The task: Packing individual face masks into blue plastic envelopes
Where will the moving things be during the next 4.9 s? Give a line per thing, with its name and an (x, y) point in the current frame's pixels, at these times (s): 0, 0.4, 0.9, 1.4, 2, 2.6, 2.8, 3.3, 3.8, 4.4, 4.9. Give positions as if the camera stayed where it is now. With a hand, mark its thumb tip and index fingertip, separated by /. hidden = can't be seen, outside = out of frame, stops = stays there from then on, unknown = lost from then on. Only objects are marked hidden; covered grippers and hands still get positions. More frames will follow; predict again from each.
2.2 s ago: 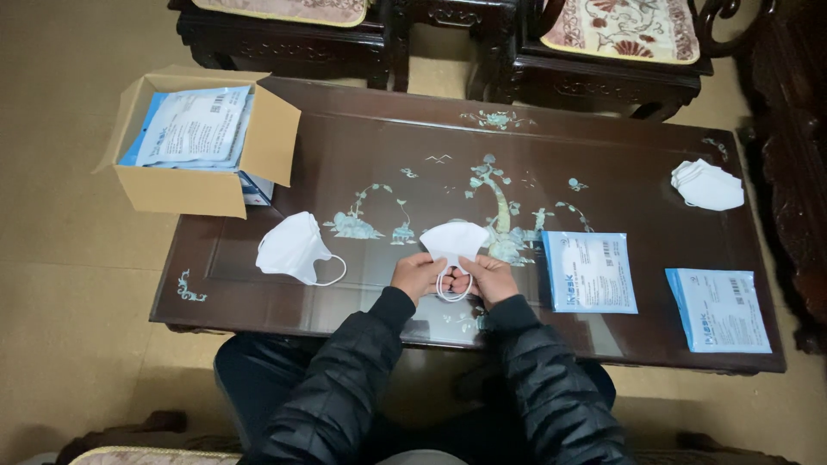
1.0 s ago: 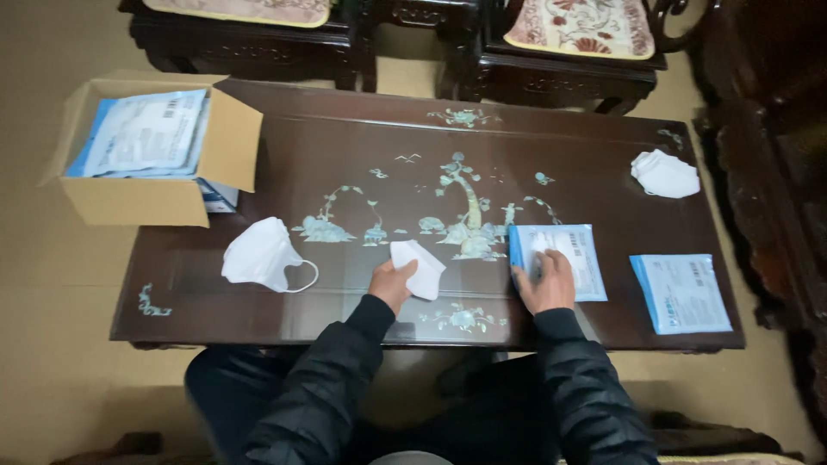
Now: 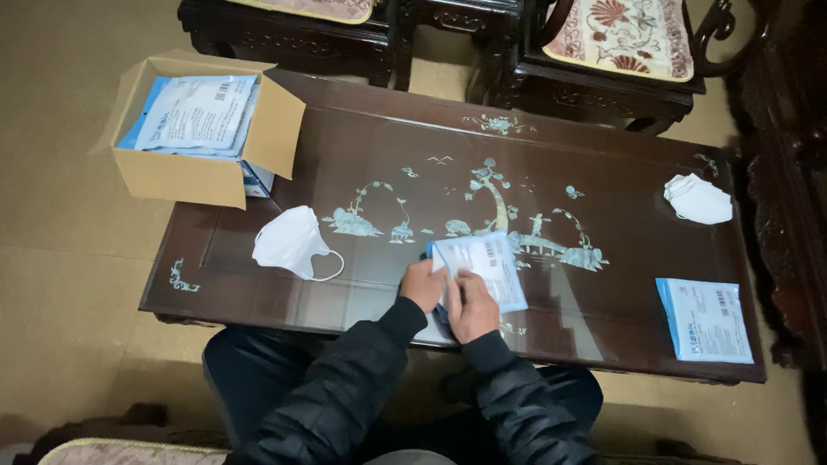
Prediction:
blue plastic mask envelope: (479, 273) (470, 270) (471, 269) (468, 269) (482, 268) (567, 270) stops
white folded face mask: (289, 240) (289, 240) (289, 240) (289, 240) (289, 240) (289, 240) (289, 240) (289, 240) (395, 242) (456, 245) (443, 240)
left hand: (444, 267)/(440, 278) (477, 264)/(459, 261) (463, 271)/(449, 274) (462, 266)/(456, 264) (415, 258)/(407, 247) (409, 245)/(403, 237) (296, 225)/(286, 225) (281, 247)/(256, 223) (374, 250)/(365, 246) (432, 252)/(431, 253) (441, 258)/(438, 255)
right hand: (449, 284)/(454, 285) (477, 271)/(491, 245) (471, 276)/(483, 248) (468, 277)/(479, 249) (470, 272)/(484, 249) (554, 270)/(562, 251) (556, 270)/(563, 251) (555, 269)/(562, 251) (552, 269)/(562, 253) (506, 250)/(524, 235) (453, 258)/(453, 258)

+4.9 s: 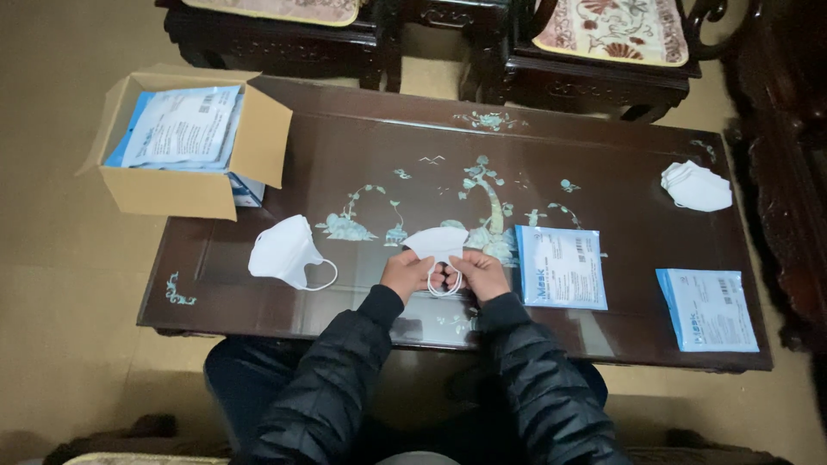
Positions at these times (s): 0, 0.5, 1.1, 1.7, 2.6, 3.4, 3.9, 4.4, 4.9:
blue plastic mask envelope: (561, 267) (561, 267) (560, 269) (545, 263) (478, 270) (473, 270) (477, 271) (551, 270) (552, 270)
white folded face mask: (437, 243) (441, 275) (435, 265) (442, 270) hidden hidden hidden hidden hidden
left hand: (436, 260)/(433, 257) (431, 265)/(431, 254) (436, 256)/(430, 253) (440, 261)/(438, 260) (461, 260)/(449, 260) (466, 265)/(447, 262) (419, 265)/(416, 260) (287, 252)/(270, 243) (277, 260)/(251, 241)
right hand: (447, 260)/(448, 260) (452, 268)/(455, 257) (537, 257)/(551, 249) (514, 271)/(520, 273) (478, 267)/(493, 242) (471, 273)/(479, 245) (462, 273)/(474, 247) (539, 264)/(545, 246) (539, 263)/(546, 245)

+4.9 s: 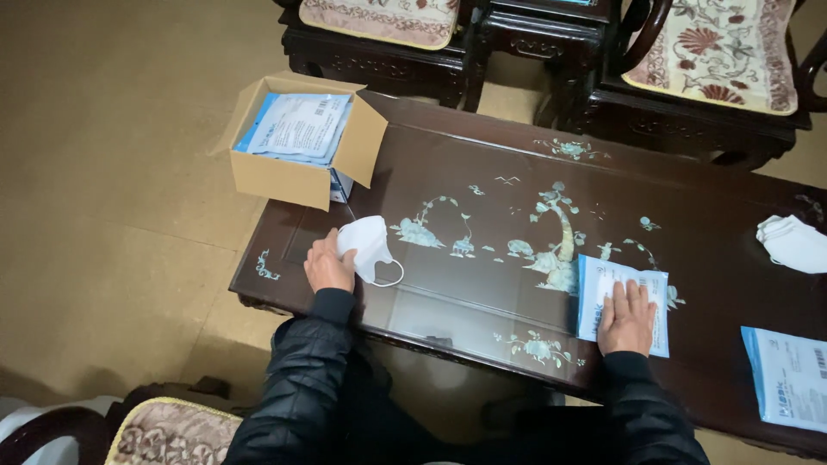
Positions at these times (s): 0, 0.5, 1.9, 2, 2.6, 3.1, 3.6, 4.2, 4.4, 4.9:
blue plastic mask envelope: (623, 305) (623, 305) (623, 305) (623, 305) (623, 305) (620, 305) (579, 294) (542, 294) stops
white folded face mask: (364, 245) (460, 257) (513, 262) (512, 269) (503, 286) (502, 287) (526, 303) (509, 280) hidden hidden
left hand: (353, 253)/(333, 232) (441, 251)/(431, 250) (499, 282)/(498, 279) (499, 284)/(497, 280) (502, 277)/(493, 275) (501, 278)/(494, 275) (525, 294)/(520, 293) (518, 272)/(509, 273) (545, 282)/(529, 281) (535, 294)/(522, 295)
right hand: (607, 299)/(617, 282) (606, 302)/(615, 286) (516, 287)/(516, 286) (521, 286)/(520, 286) (528, 283)/(535, 278) (573, 304)/(599, 291) (557, 301)/(560, 304) (552, 293)/(564, 271) stops

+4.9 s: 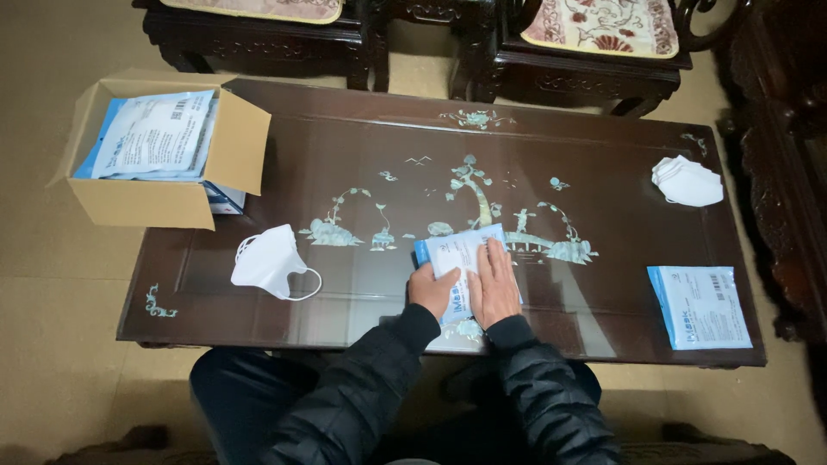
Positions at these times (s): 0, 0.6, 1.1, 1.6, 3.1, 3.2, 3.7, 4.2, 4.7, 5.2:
blue plastic mask envelope: (465, 273) (465, 274) (502, 268) (563, 273) stops
white folded face mask: (267, 260) (267, 260) (267, 260) (267, 260) (274, 257) (275, 258) (424, 244) (432, 248) (432, 240) (432, 261)
left hand: (460, 273)/(448, 275) (457, 267)/(449, 267) (392, 270)/(391, 263) (367, 261)/(367, 253) (260, 274)/(247, 266) (261, 271)/(256, 272) (409, 260)/(405, 248) (412, 253)/(413, 254) (421, 259)/(421, 259) (425, 273)/(424, 268)
right hand: (470, 275)/(480, 246) (464, 277)/(473, 250) (493, 268)/(504, 246) (550, 265)/(560, 250) (551, 270)/(560, 253) (549, 267)/(560, 251) (548, 268)/(568, 252) (434, 264)/(435, 261) (438, 262)/(439, 265) (444, 269)/(440, 266)

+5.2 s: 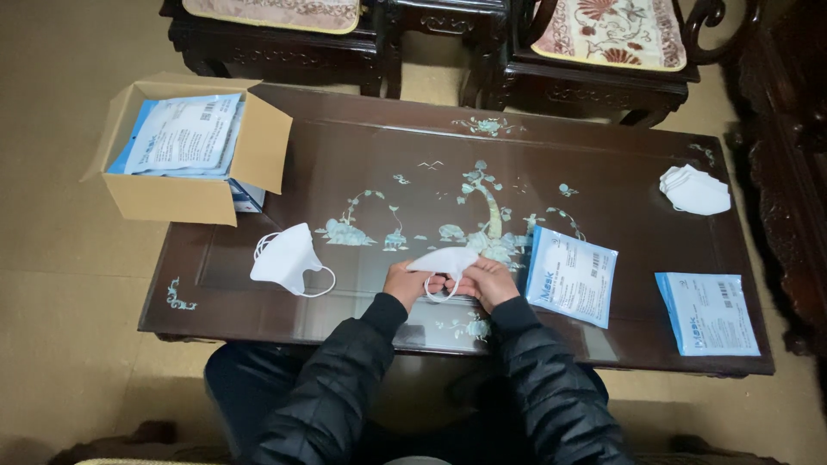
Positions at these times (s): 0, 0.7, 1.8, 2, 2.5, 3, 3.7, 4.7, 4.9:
blue plastic mask envelope: (571, 276) (571, 276) (478, 273) (471, 275) (475, 273) (472, 273) (474, 275) (579, 276) (579, 276)
white folded face mask: (445, 261) (435, 269) (438, 277) (431, 271) hidden hidden hidden hidden hidden
white folded face mask: (286, 257) (286, 257) (286, 257) (286, 257) (286, 257) (286, 257) (286, 257) (288, 256) (334, 245)
left hand: (437, 273)/(436, 268) (437, 260)/(430, 258) (442, 274)/(437, 274) (429, 258)/(428, 260) (473, 271)/(461, 273) (459, 268)/(455, 267) (442, 269)/(436, 265) (280, 268)/(260, 248) (313, 253)/(308, 246)
right hand: (457, 269)/(453, 266) (507, 250)/(518, 243) (455, 283)/(457, 283) (468, 269)/(482, 255) (475, 273)/(486, 247) (470, 277)/(480, 249) (462, 276)/(477, 249) (570, 272)/(579, 256) (565, 268)/(588, 251)

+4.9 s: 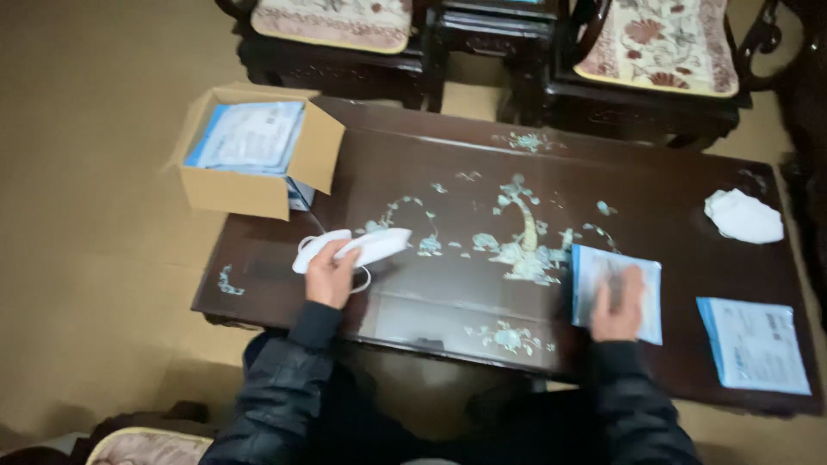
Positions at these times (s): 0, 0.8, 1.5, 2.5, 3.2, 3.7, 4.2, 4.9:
blue plastic mask envelope: (616, 294) (616, 294) (616, 294) (615, 293) (531, 275) (502, 284) stops
white folded face mask: (376, 244) (475, 259) (471, 278) (467, 278) (479, 283) (463, 274) hidden hidden
left hand: (356, 251)/(352, 244) (470, 274)/(466, 274) (433, 248)/(460, 262) (467, 274)/(462, 271) (475, 278)/(471, 278) (457, 266)/(459, 268) (498, 282)/(483, 281) (495, 283)/(478, 285)
right hand: (602, 285)/(628, 269) (478, 276)/(480, 279) (487, 279)/(493, 271) (580, 289)/(590, 292) (512, 279)/(513, 283) (510, 277)/(521, 257) (507, 284)/(523, 257) (501, 287)/(512, 261)

